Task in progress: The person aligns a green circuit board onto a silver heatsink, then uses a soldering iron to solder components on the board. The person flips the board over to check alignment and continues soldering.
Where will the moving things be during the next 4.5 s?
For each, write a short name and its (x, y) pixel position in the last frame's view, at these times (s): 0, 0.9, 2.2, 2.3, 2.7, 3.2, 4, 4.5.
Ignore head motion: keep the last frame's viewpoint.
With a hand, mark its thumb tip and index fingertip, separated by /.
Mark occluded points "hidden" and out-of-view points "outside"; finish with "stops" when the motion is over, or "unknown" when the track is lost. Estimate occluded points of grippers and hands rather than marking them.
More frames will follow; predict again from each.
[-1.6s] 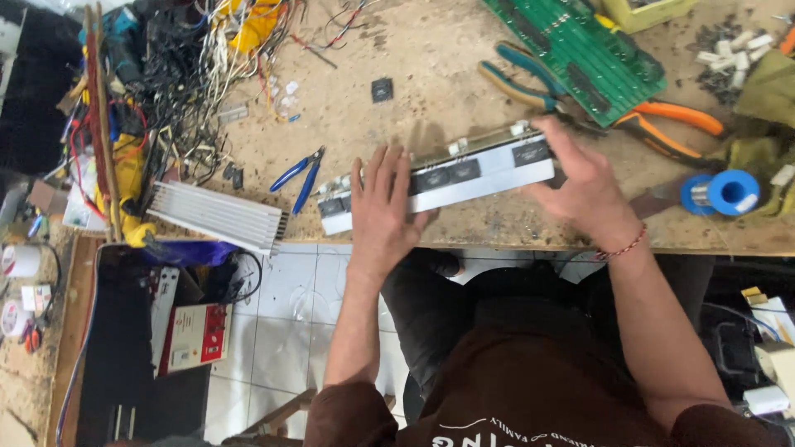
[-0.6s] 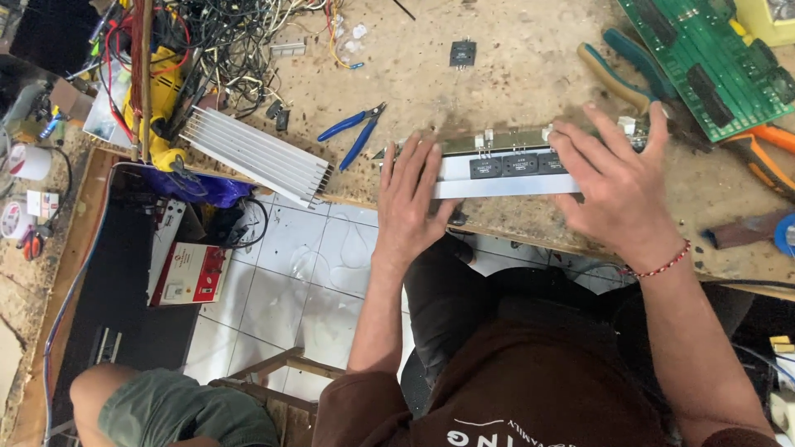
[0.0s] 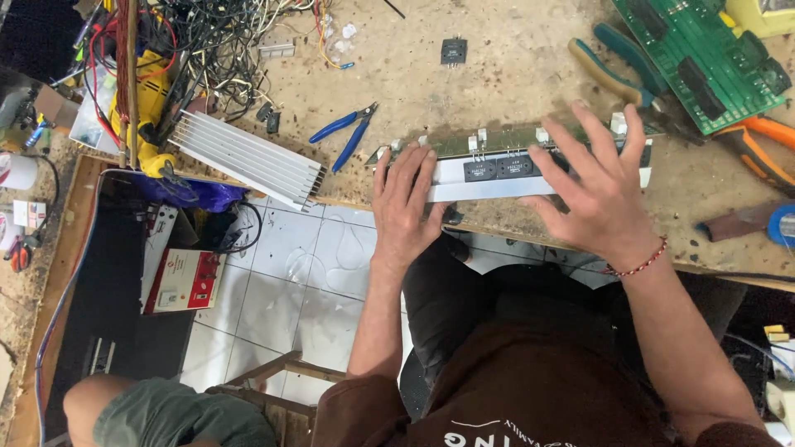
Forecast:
left hand: (448, 194)/(434, 153) (447, 195)/(433, 152) (497, 173)/(435, 111) (497, 173)/(449, 126) (494, 162)/(468, 138) (487, 163)/(471, 139) (473, 189)/(449, 140) (478, 188)/(454, 135)
right hand: (520, 190)/(533, 152) (519, 192)/(534, 159) (479, 192)/(509, 139) (481, 191)/(509, 140) (482, 189)/(511, 140) (482, 189)/(510, 140) (488, 197)/(480, 168) (499, 195)/(497, 165)

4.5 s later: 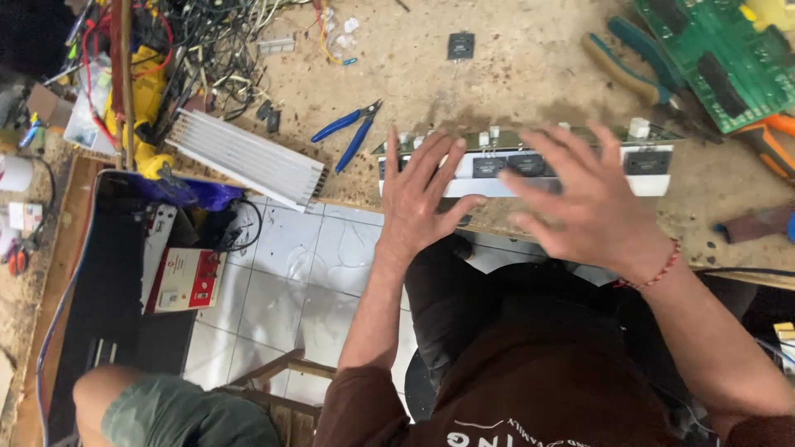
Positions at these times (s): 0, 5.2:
left hand: (488, 197)/(463, 142) (513, 190)/(500, 147)

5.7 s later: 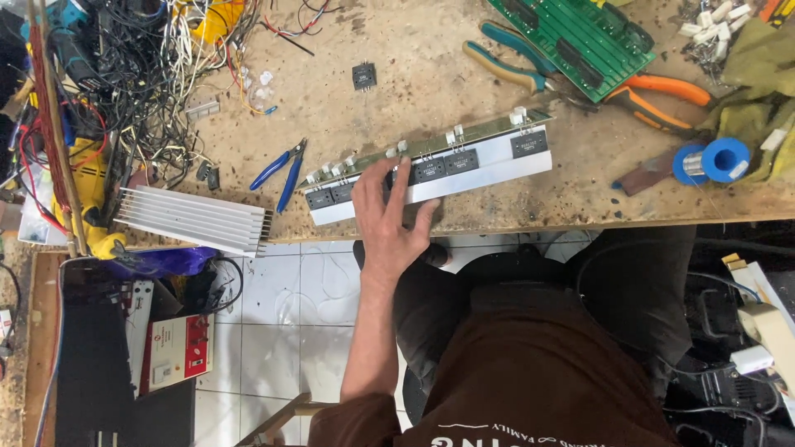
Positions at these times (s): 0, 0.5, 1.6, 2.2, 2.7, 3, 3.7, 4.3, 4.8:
orange-handled soldering iron: hidden (703, 116) (647, 140) (638, 148) (637, 149) (636, 150) (637, 151) (753, 114) (655, 144)
left hand: (440, 197)/(410, 160) (475, 191)/(452, 150) (497, 181)/(513, 148) (494, 183)/(511, 150) (496, 186)/(512, 150) (498, 181)/(511, 150) (497, 184)/(511, 150) (497, 183)/(513, 150) (499, 174)/(511, 145)

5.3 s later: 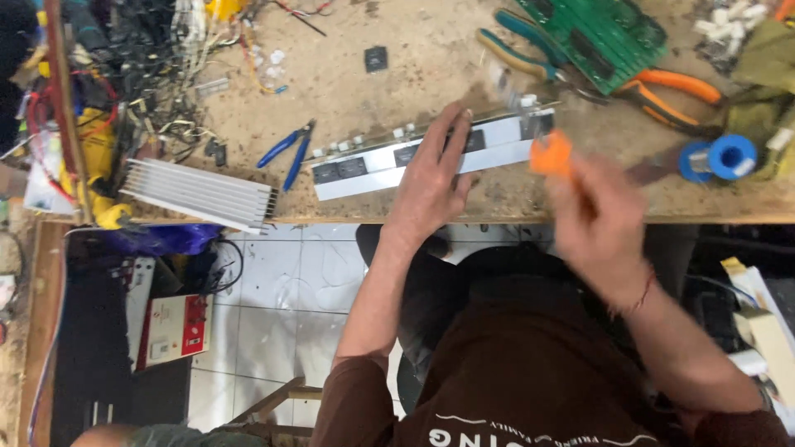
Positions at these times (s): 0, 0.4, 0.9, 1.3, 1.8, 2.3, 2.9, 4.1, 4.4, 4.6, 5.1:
orange-handled soldering iron: (549, 154) (570, 134) (573, 146) (569, 143) (567, 141) (566, 141) (565, 141) (592, 116) (491, 98) stops
left hand: (475, 171)/(469, 119) (469, 165)/(439, 116) (456, 168)/(460, 139) (457, 168)/(462, 138) (457, 167)/(461, 137) (456, 170)/(462, 137) (454, 171)/(462, 137) (459, 165)/(460, 141) (452, 158)/(457, 144) (452, 153)/(457, 140) (445, 152)/(456, 136)
right hand: (562, 184)/(559, 182) (594, 139)/(586, 127) (597, 149)/(598, 144) (597, 147)/(598, 143) (597, 143)/(595, 139) (599, 143)/(597, 140) (598, 141)/(591, 134) (576, 144)/(596, 135) (482, 140)/(520, 99) (476, 138)/(517, 81) (475, 136)/(519, 127)

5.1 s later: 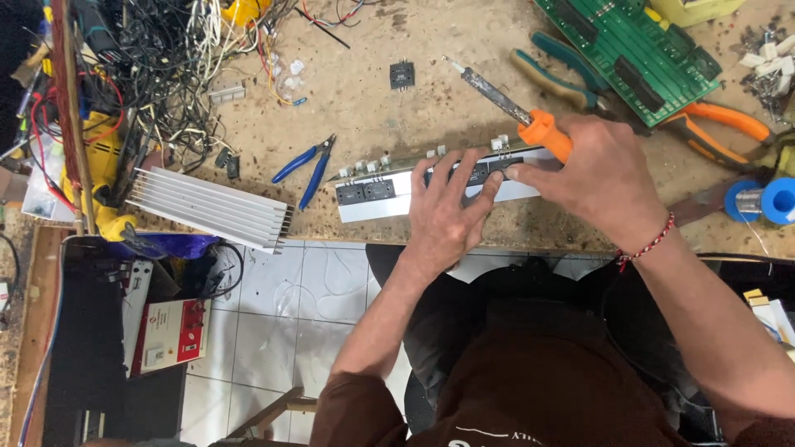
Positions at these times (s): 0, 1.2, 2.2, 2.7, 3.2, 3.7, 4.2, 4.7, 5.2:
silver heatsink with green circuit board and transistors: (466, 178) (471, 159) (457, 153) (465, 159) (470, 173) (478, 178) stops
orange-handled soldering iron: (538, 128) (582, 136) (500, 87) (499, 99) (605, 116) (612, 135) (614, 135) (619, 125) (617, 132)
left hand: (480, 185)/(497, 172) (464, 145)/(473, 136) (484, 160)/(487, 139) (472, 171)/(489, 141) (486, 195)/(499, 173) (502, 177)/(483, 134) (506, 174)/(495, 144) (504, 182)/(484, 159) (505, 178)/(483, 157)
right hand: (513, 169)/(560, 161) (566, 158)/(585, 130) (485, 141)/(551, 121) (497, 134)/(540, 130) (557, 138)/(607, 159) (560, 153)/(617, 186) (561, 155)/(616, 184) (573, 156)/(629, 179) (575, 159)/(629, 186)

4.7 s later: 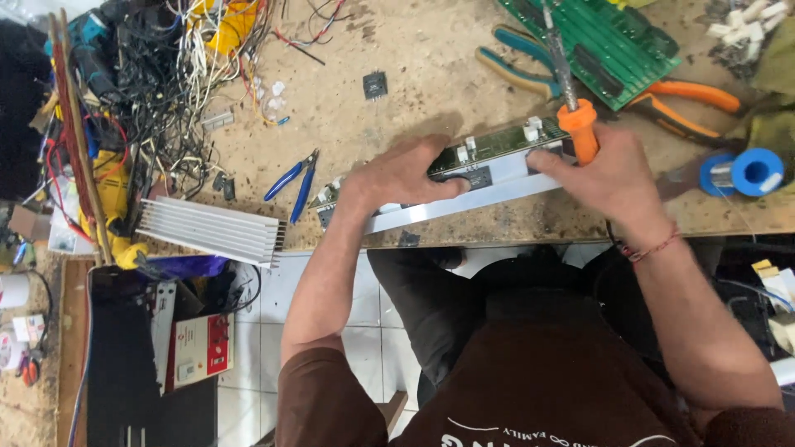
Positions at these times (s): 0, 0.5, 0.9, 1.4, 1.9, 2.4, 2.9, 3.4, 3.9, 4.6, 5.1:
silver heatsink with green circuit board and transistors: (448, 186) (445, 187) (481, 202) (502, 191) (495, 194) (489, 200) (489, 187) (488, 185) (490, 195) (491, 205) (492, 202)
orange-handled soldering iron: (576, 118) (576, 125) (635, 117) (661, 121) (656, 122) (611, 177) (608, 191) (603, 184) (622, 189) (584, 153) (518, 152)
left hand: (468, 186)/(452, 164) (467, 182)/(450, 162) (509, 198)/(481, 190) (489, 219)/(479, 159) (501, 236)/(495, 198) (462, 207)/(496, 203) (463, 209)/(497, 183) (460, 212)/(495, 180) (465, 219)/(492, 196) (456, 227)/(497, 204) (463, 226)/(495, 205)
right hand: (537, 153)/(593, 170) (539, 155)/(594, 177) (584, 154)/(616, 193) (605, 149)/(650, 189) (609, 153)/(633, 187) (619, 192)/(640, 148) (627, 207)/(628, 175) (630, 192)/(629, 168) (635, 206)/(647, 176) (548, 203)/(600, 192) (508, 196)/(545, 155)

